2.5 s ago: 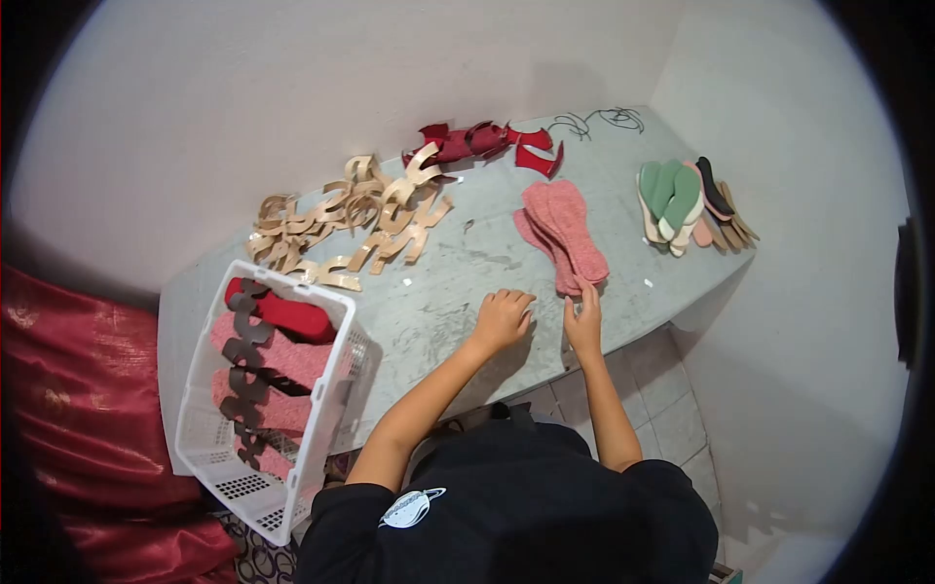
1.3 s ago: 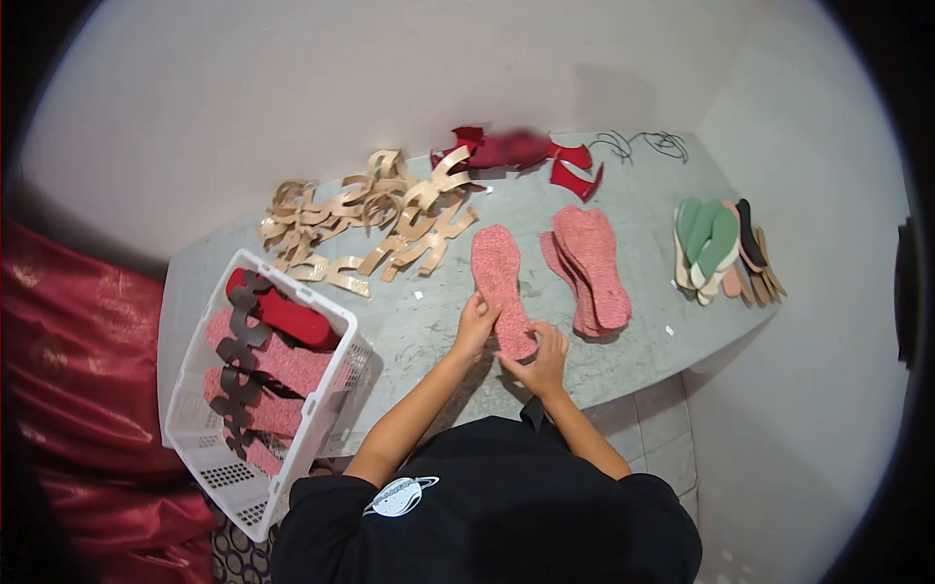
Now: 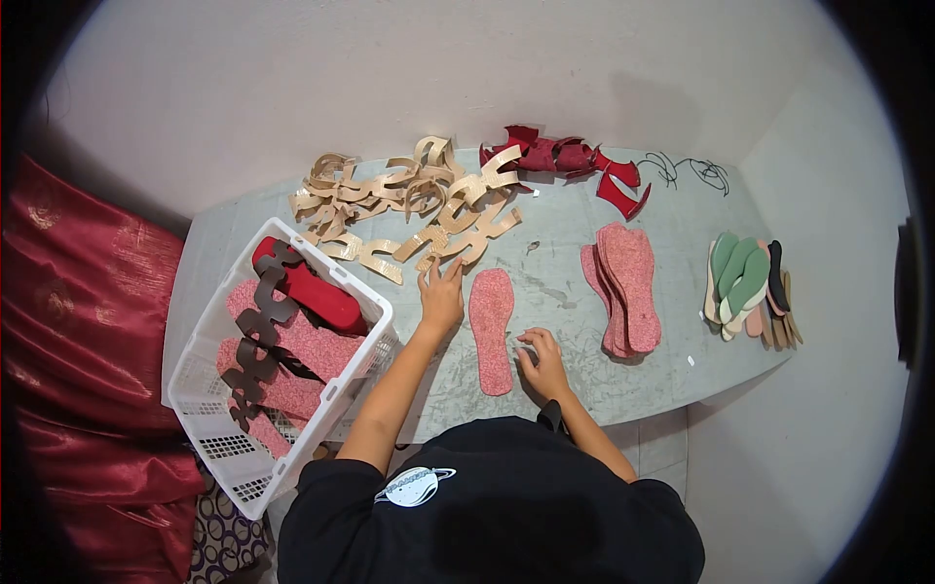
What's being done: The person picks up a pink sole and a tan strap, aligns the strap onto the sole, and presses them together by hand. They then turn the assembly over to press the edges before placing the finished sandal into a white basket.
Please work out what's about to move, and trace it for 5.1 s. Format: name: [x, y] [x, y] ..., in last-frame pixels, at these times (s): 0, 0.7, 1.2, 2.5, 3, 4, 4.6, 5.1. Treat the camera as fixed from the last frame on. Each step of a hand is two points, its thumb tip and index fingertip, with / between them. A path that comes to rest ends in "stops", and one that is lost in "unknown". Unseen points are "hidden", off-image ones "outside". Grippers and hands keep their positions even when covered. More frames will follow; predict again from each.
tan H-shaped strap: [476, 237] [496, 317] [488, 312] [491, 299] stops
left hand: [456, 286]/[461, 265] [453, 350]/[470, 330] [447, 333]/[448, 312] [446, 322]/[456, 301] [445, 322]/[455, 301] [453, 323]/[454, 303] [467, 305]/[463, 281] [474, 315]/[482, 292]
right hand: [519, 354]/[521, 340] [532, 340]/[541, 314] [533, 340]/[534, 327] [536, 325]/[523, 306] [535, 319]/[521, 301] [533, 322]/[522, 303] [523, 314]/[523, 297] [515, 322]/[500, 291]

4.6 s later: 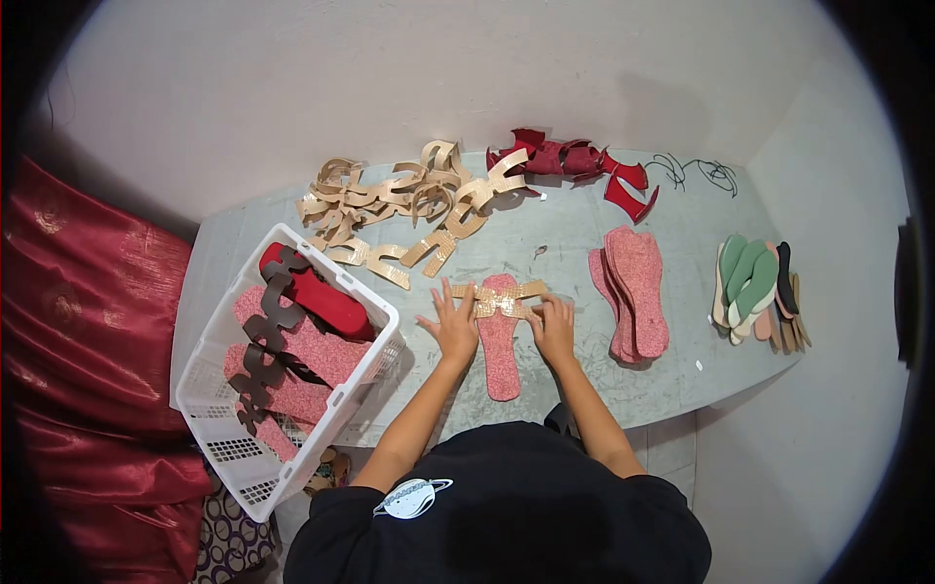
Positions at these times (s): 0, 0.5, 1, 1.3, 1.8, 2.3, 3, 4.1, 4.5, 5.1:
pink sole with tan underside: [498, 337] [498, 337] [498, 337] [498, 337] [499, 338] [498, 337] [499, 337] [498, 338] [508, 318] [550, 282]
tan H-shaped strap: [498, 301] [498, 301] [498, 301] [499, 300] [500, 302] [506, 302] [504, 301] [494, 302] [511, 280] [533, 286]
left hand: [474, 310]/[470, 286] [481, 320]/[490, 297] [476, 315]/[479, 290] [488, 307]/[479, 293] [490, 308]/[494, 272] [486, 305]/[499, 268] [498, 310]/[499, 281] [497, 304]/[501, 292] [507, 288]/[514, 274] [514, 284]/[518, 277]
right hand: [531, 319]/[531, 302] [522, 326]/[507, 296] [530, 327]/[516, 294] unknown

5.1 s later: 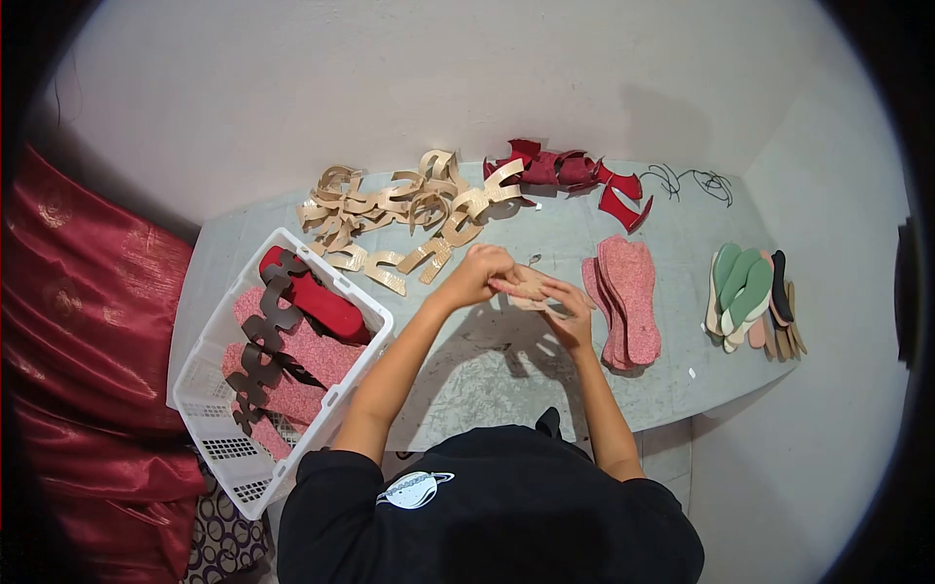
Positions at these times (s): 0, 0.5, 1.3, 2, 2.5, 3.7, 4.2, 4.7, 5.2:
pink sole with tan underside: [541, 288] [525, 333] stops
tan H-shaped strap: [524, 292] [492, 339] stops
left hand: [507, 290]/[510, 284] [481, 351]/[487, 343] [486, 376]/[485, 354] [493, 370]/[483, 337] [493, 368]/[482, 337] [489, 368]/[486, 347] [472, 323]/[462, 300] [473, 309]/[464, 300] [472, 309]/[468, 304]
right hand: [536, 310]/[543, 289] [514, 361]/[509, 346] [512, 364]/[504, 352] [513, 355]/[500, 343] [503, 354]/[498, 332] [495, 372]/[491, 350] stops

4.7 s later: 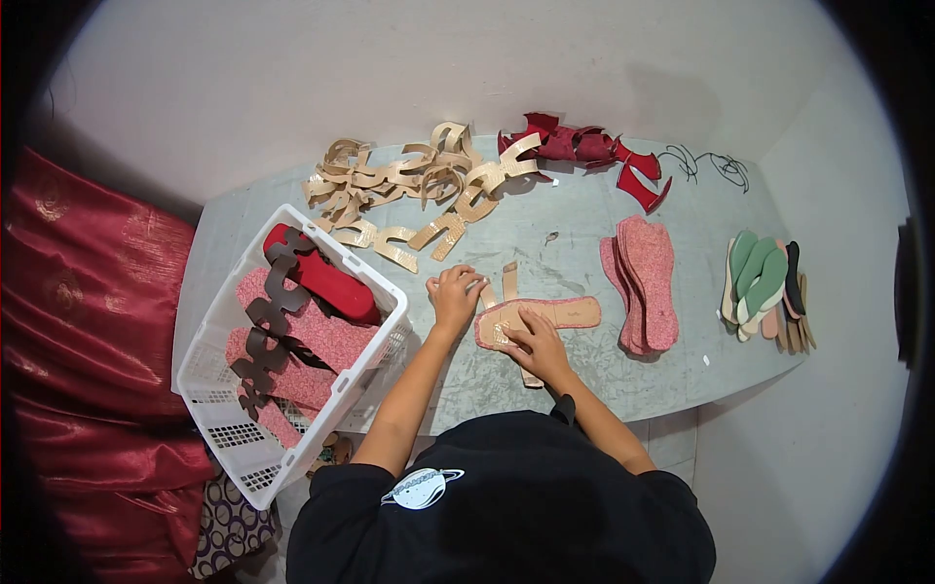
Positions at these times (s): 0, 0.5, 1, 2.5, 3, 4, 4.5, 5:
left hand: [488, 288]/[479, 278] [487, 287]/[484, 282] [489, 288]/[481, 280] [485, 315]/[490, 309] [489, 321]/[494, 311] [489, 329]/[496, 318] [486, 333]/[496, 320] [496, 345]/[496, 324]

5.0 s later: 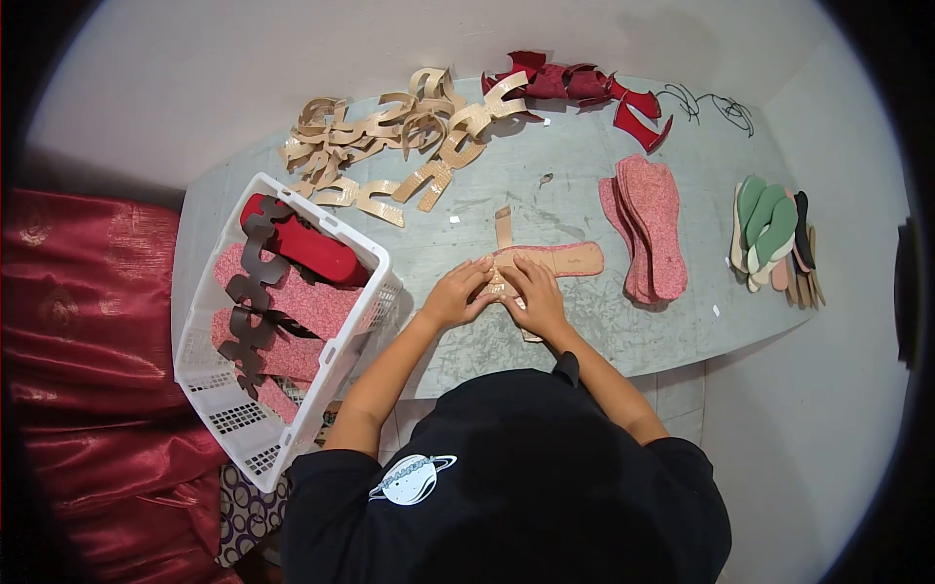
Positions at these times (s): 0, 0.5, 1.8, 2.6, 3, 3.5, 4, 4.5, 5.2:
right hand: [502, 298]/[505, 269] [503, 300]/[502, 269] [524, 225]/[516, 204] [507, 233]/[504, 228] [504, 260]/[504, 255] [507, 271]/[506, 265] [509, 283]/[506, 278] [511, 289]/[505, 276] [516, 293]/[510, 275]

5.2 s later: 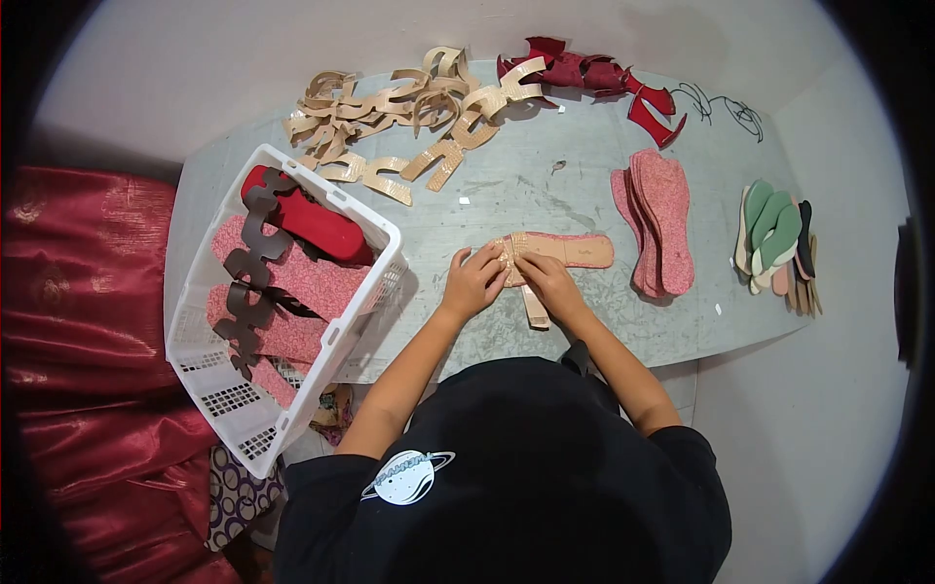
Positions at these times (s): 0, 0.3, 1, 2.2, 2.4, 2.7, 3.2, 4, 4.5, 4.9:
right hand: [526, 279]/[520, 260] [529, 279]/[522, 262] [530, 278]/[522, 261] [523, 284]/[520, 267] [524, 284]/[519, 269] [525, 281]/[524, 269] [527, 280]/[525, 271] [546, 292]/[530, 277] [541, 296]/[524, 285] [534, 283]/[524, 272]

